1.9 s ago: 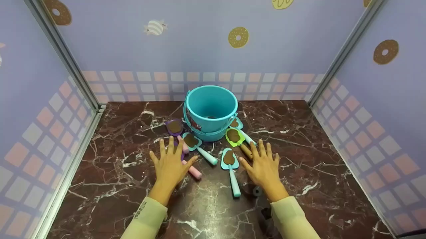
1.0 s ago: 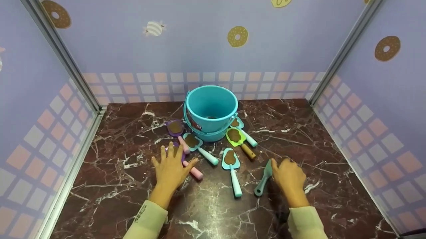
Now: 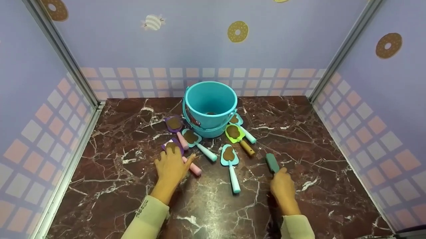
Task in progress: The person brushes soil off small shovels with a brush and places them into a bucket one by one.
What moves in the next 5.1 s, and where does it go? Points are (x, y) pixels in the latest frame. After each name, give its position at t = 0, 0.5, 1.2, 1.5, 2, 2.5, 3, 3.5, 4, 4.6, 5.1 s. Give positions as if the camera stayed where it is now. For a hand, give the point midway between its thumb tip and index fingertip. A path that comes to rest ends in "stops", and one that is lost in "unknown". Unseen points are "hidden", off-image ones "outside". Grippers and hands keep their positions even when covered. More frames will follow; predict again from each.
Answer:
grey-green brush: (274, 167) (272, 166) (271, 163) (270, 160) (239, 153) (211, 157) (223, 149) (216, 155) (217, 154) (221, 152) (212, 159)
purple shovel with pink handle: (184, 159) (178, 153) (172, 151) (168, 151) (185, 152) (200, 149) (199, 159) (200, 160) (198, 161) stops
left hand: (184, 149) (183, 154) (176, 159) (162, 157) (175, 155) (189, 158) (190, 161) stops
right hand: (276, 173) (277, 169) (275, 168) (274, 165) (243, 158) (217, 163) (227, 154) (222, 160) (222, 159) (226, 157) (219, 162)

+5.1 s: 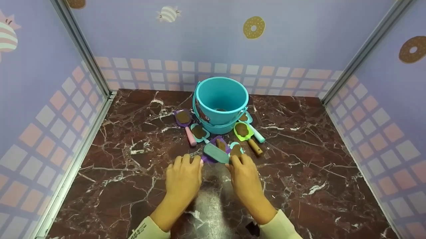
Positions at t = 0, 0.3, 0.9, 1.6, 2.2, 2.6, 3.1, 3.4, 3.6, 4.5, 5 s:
grey-green brush: (220, 156) (226, 151) (219, 156) (215, 159) (236, 146) (236, 144) (235, 144) (221, 152) (215, 157) (226, 148) (213, 162)
purple shovel with pink handle: (205, 158) (206, 158) (205, 157) (208, 147) (206, 159) (203, 158) (200, 159) (201, 158) (201, 161) (203, 163) (200, 164)
right hand: (227, 160) (231, 156) (225, 161) (222, 162) (239, 148) (241, 147) (239, 148) (227, 156) (223, 158) (230, 153) (220, 162)

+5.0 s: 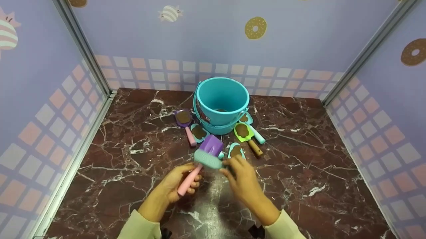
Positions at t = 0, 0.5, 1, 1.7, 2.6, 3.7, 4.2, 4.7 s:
grey-green brush: (214, 163) (236, 146) (238, 145) (242, 147) (240, 157) (237, 157) (238, 159) (241, 160)
purple shovel with pink handle: (200, 165) (204, 167) (203, 164) (204, 133) (221, 106) (211, 104) stops
left hand: (197, 164) (200, 168) (199, 166) (194, 134) (210, 102) (188, 138) (186, 137) (186, 130)
right hand: (221, 163) (239, 150) (242, 145) (246, 151) (244, 160) (241, 162) (241, 164) (244, 165)

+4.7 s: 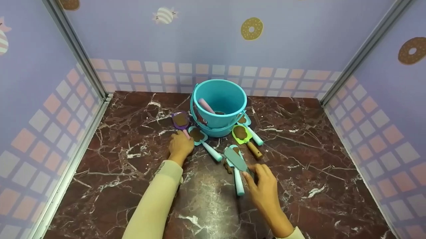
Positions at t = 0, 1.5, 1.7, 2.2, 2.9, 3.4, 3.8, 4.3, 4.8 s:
grey-green brush: (239, 163) (237, 160) (235, 161) (221, 161) (216, 158) (210, 161) (219, 156) (211, 163) (222, 154)
purple shovel with pink handle: (184, 129) (175, 140) (177, 150) (184, 167) (188, 165) (187, 154) (184, 170) (182, 162) (186, 173)
left hand: (183, 133) (170, 140) (170, 150) (183, 161) (189, 163) stops
right hand: (243, 168) (241, 165) (238, 165) (225, 165) (222, 162) (218, 163) (223, 160) (217, 166) (226, 160)

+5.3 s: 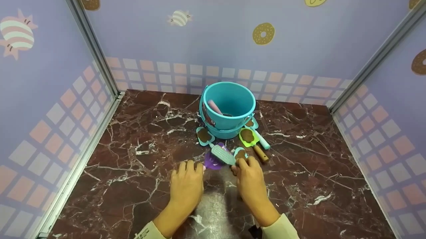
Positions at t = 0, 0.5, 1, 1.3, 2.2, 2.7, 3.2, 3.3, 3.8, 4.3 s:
grey-green brush: (227, 157) (219, 165) (227, 158) (225, 158) (218, 170) (237, 154) (238, 153) (240, 152) (237, 153) (220, 162)
purple shovel with pink handle: (208, 163) (207, 153) (209, 165) (208, 165) (208, 157) (208, 167) (203, 168) stops
right hand: (233, 162) (226, 169) (232, 163) (229, 164) (225, 171) (240, 160) (242, 157) (243, 157) (241, 158) (227, 164)

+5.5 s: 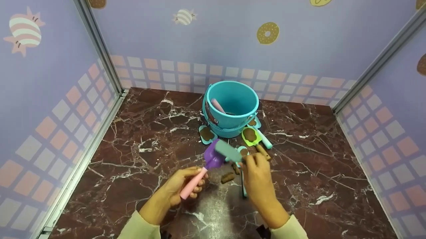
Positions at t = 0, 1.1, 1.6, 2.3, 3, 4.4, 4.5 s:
grey-green brush: (232, 153) (229, 159) (224, 162) (244, 148) (251, 154) stops
purple shovel with pink handle: (206, 167) (206, 167) (207, 168) (208, 171) (209, 147) (229, 113) (229, 113)
left hand: (202, 170) (201, 169) (202, 171) (202, 173) (199, 150) (225, 101) (225, 101)
right hand: (238, 159) (235, 162) (232, 164) (248, 153) (254, 152) (254, 161) (254, 161)

